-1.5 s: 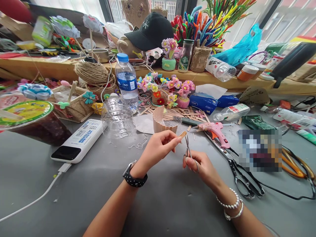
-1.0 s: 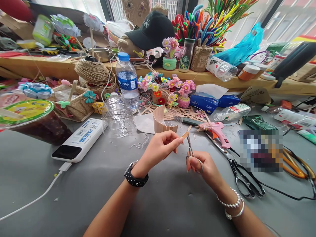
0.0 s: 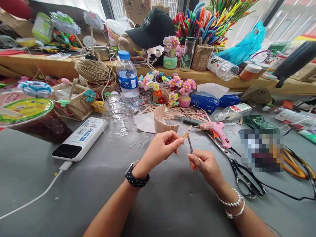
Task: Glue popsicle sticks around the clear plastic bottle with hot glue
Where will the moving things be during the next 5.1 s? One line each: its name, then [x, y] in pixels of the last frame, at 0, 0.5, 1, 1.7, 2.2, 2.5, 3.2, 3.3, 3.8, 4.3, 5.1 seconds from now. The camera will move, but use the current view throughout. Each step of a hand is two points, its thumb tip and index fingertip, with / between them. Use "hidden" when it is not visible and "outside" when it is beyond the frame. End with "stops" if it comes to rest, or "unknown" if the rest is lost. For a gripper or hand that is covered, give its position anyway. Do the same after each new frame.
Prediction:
wooden popsicle stick: [181, 141] [180, 142] [177, 147] [176, 148] stops
right hand: [187, 155]/[194, 172] [186, 154]/[196, 171] [187, 154]/[192, 172] [185, 154]/[190, 173] [186, 154]/[190, 174] [185, 154]/[190, 173] [187, 153]/[190, 174] [186, 153]/[189, 174] [185, 154]/[190, 174] [186, 154]/[189, 174] [182, 159]/[188, 170]

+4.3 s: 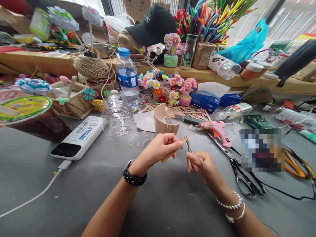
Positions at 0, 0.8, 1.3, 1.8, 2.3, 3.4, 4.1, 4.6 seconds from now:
wooden popsicle stick: [175, 149] [175, 149] [181, 140] [184, 140] [184, 140] [181, 133] [184, 139] [182, 143]
small silver scissors: [190, 150] [189, 152] [198, 143] [208, 140] [209, 139] [199, 146] [198, 152] [196, 155]
left hand: [186, 142]/[179, 151] [185, 141]/[179, 149] [184, 137]/[184, 149] [186, 136]/[190, 150] [186, 136]/[189, 148] [181, 131]/[185, 138] [186, 138]/[185, 146] [184, 142]/[182, 151]
right hand: [187, 153]/[189, 173] [182, 159]/[188, 169] [192, 149]/[190, 158] [197, 143]/[194, 146] [198, 143]/[193, 147] [196, 155]/[200, 166] [196, 161]/[202, 172] [197, 165]/[206, 177]

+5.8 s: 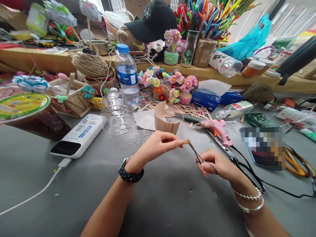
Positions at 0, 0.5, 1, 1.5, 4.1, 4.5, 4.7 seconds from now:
wooden popsicle stick: [183, 142] [182, 142] [182, 141] [181, 142] [171, 138] stops
small silver scissors: [197, 155] [196, 154] [196, 154] [196, 155] [193, 151] stops
right hand: [201, 166]/[206, 177] [196, 163]/[205, 175] [195, 164]/[207, 172] [195, 164]/[205, 174] [187, 158]/[197, 168] stops

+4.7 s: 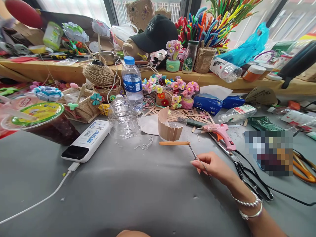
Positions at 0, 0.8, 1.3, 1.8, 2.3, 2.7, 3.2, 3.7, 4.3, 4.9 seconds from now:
wooden popsicle stick: [174, 143] [177, 138] [169, 145] [168, 147] [168, 147] [167, 146] [168, 147] stops
small silver scissors: [196, 156] [196, 153] [190, 159] stops
right hand: [190, 163]/[201, 173] [190, 159]/[199, 171] [184, 166]/[194, 177] [190, 166]/[194, 180] [190, 163]/[193, 181] [191, 166]/[194, 182] [190, 165]/[194, 182] stops

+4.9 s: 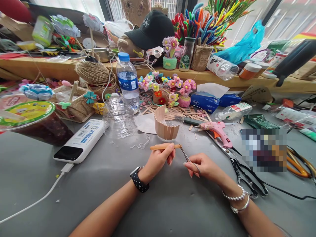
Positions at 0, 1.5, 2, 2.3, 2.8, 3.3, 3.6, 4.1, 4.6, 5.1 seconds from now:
left hand: [174, 144]/[173, 159] [174, 145]/[170, 160] [175, 146]/[169, 160] [174, 146]/[168, 160] [174, 147]/[168, 160] [175, 147]/[169, 160] [174, 146]/[168, 160] [172, 141]/[169, 159] [172, 143]/[170, 152] [171, 142]/[173, 148]
right hand: [182, 165]/[192, 178] [184, 163]/[193, 179] [188, 164]/[193, 180] [186, 165]/[196, 179] [185, 165]/[194, 179] [186, 166]/[194, 180] [188, 167]/[193, 180] [178, 172]/[193, 173] [182, 166]/[192, 158] [181, 170]/[188, 174]

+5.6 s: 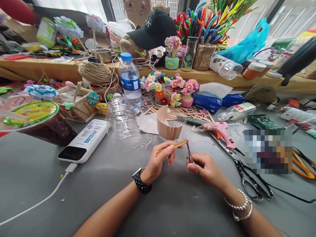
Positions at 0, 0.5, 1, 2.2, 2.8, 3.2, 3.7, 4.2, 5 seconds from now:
wooden popsicle stick: [172, 147] [179, 145] [180, 147] [179, 149] stops
left hand: [173, 146]/[182, 148] [179, 147]/[183, 155] [180, 148]/[183, 158] [180, 147]/[174, 163] [180, 147]/[173, 163] stops
right hand: [186, 164]/[193, 172] [192, 160]/[192, 172] [194, 158]/[193, 173] [188, 159]/[196, 174] stops

